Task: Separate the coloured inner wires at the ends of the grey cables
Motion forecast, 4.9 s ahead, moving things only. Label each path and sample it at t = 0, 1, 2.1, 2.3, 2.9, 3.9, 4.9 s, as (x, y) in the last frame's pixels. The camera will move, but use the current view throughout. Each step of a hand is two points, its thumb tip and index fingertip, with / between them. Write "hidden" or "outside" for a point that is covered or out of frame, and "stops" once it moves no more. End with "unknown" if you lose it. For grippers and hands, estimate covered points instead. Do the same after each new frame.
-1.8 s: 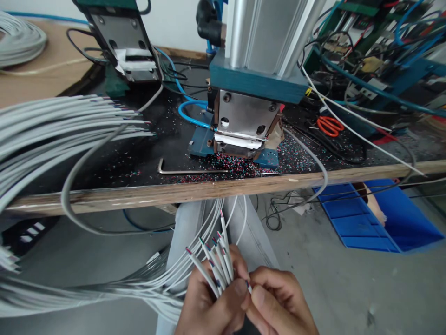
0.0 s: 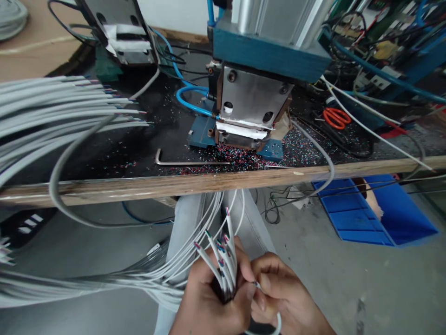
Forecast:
bundle of grey cables: (224, 266) (222, 259) (222, 258) (219, 260) (215, 266) hidden (218, 277)
single grey cable: (259, 287) (257, 292) (259, 294) (255, 300) (249, 295) (248, 273) (248, 282)
left hand: (247, 282)/(249, 285) (247, 284)/(253, 293) (247, 268)/(241, 276) (243, 268)/(238, 278) (239, 268)/(234, 275) unknown
right hand: (266, 279)/(254, 287) (258, 284)/(254, 295) (249, 272)/(245, 297) (251, 273)/(238, 296) (247, 270)/(230, 292) (248, 268)/(229, 278) (251, 272)/(247, 294)

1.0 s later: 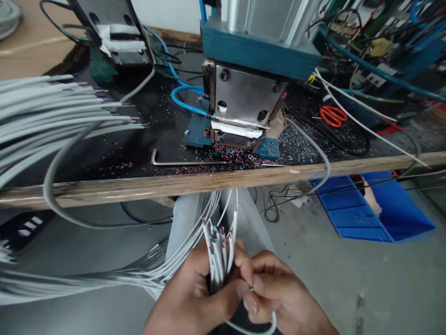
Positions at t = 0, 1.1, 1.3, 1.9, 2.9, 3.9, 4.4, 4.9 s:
bundle of grey cables: (219, 258) (218, 257) (215, 259) (211, 265) hidden (214, 276) (208, 269) (206, 259)
single grey cable: (253, 290) (254, 292) (250, 298) (245, 293) (244, 272) (244, 280) (262, 327) (259, 324)
left hand: (243, 282)/(249, 291) (243, 266)/(237, 274) (239, 267)/(234, 276) (235, 266)/(230, 274) unknown
right hand: (253, 282)/(250, 293) (245, 270)/(241, 296) (247, 272)/(234, 295) (243, 269)/(226, 291) (244, 267)/(226, 277) (247, 270)/(243, 292) (242, 278)/(243, 299) (235, 279)/(232, 300)

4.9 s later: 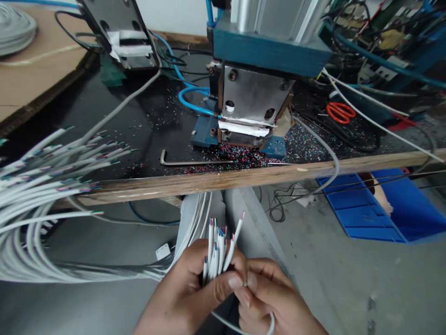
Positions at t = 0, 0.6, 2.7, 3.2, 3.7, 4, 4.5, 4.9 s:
bundle of grey cables: (217, 255) (214, 261) hidden hidden (218, 277) (217, 275) (216, 277) (215, 278)
single grey cable: (271, 318) (271, 319) (244, 280) (246, 320) (249, 279) (245, 275) (253, 300) (248, 288)
left hand: (243, 270)/(244, 291) (238, 270)/(241, 276) unknown
right hand: (245, 275)/(243, 295) (250, 277)/(244, 294) (253, 281)/(238, 270) (252, 288)/(234, 279) (252, 278)/(253, 280) (246, 272)/(243, 291) (237, 290)/(230, 296) (244, 329)/outside

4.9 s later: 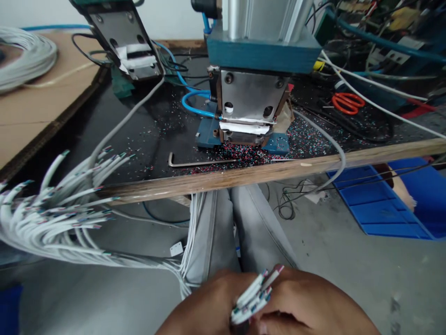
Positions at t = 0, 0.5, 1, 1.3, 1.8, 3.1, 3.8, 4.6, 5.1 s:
single grey cable: (254, 279) (248, 267) (246, 266) (245, 266) (246, 263) (248, 262) (247, 258) (244, 261) (248, 258)
right hand: (251, 318)/outside (254, 263)/(253, 285) (250, 266)/(247, 285) (249, 264)/(245, 284) (249, 264)/(248, 288) (252, 257)/(246, 278) (252, 256)/(241, 276) (248, 257)/(245, 282) (251, 253)/(245, 278)

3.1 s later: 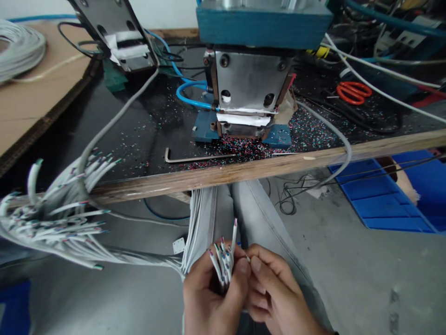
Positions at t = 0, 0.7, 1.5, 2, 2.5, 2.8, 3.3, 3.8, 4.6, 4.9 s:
bundle of grey cables: (224, 263) (224, 261) (219, 260) (219, 263) (219, 261) (219, 261) (219, 262) (220, 264) (210, 267) (213, 268)
single grey cable: (249, 260) (248, 256) (245, 259) (249, 255) (249, 256) (248, 255) (245, 258) (244, 263) (240, 277) (242, 275)
left hand: (243, 255)/(247, 261) (244, 252)/(242, 264) (237, 252)/(239, 265) (253, 241)/(241, 247) (239, 256)/(244, 263) (238, 257)/(243, 264) (235, 257)/(239, 267) (237, 257)/(240, 271) (229, 267)/(231, 280) (230, 267)/(233, 277)
right hand: (252, 255)/(247, 275) (253, 253)/(242, 274) (249, 255)/(245, 280) (252, 250)/(245, 276) (252, 252)/(247, 276) (253, 250)/(248, 276) (249, 253)/(241, 280) (245, 263)/(237, 287) (241, 279)/(234, 299) (247, 271)/(244, 301)

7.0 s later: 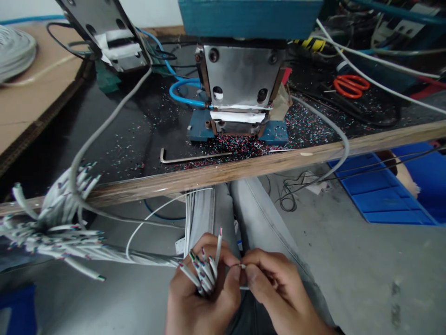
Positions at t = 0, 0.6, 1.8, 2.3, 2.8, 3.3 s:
single grey cable: (243, 267) (244, 268) (243, 264) (244, 287) (242, 260) (240, 265)
left hand: (231, 259)/(237, 271) (232, 261)/(238, 279) (233, 259)/(238, 271) (239, 262)/(234, 281) (238, 262)/(237, 266) (231, 262)/(232, 275)

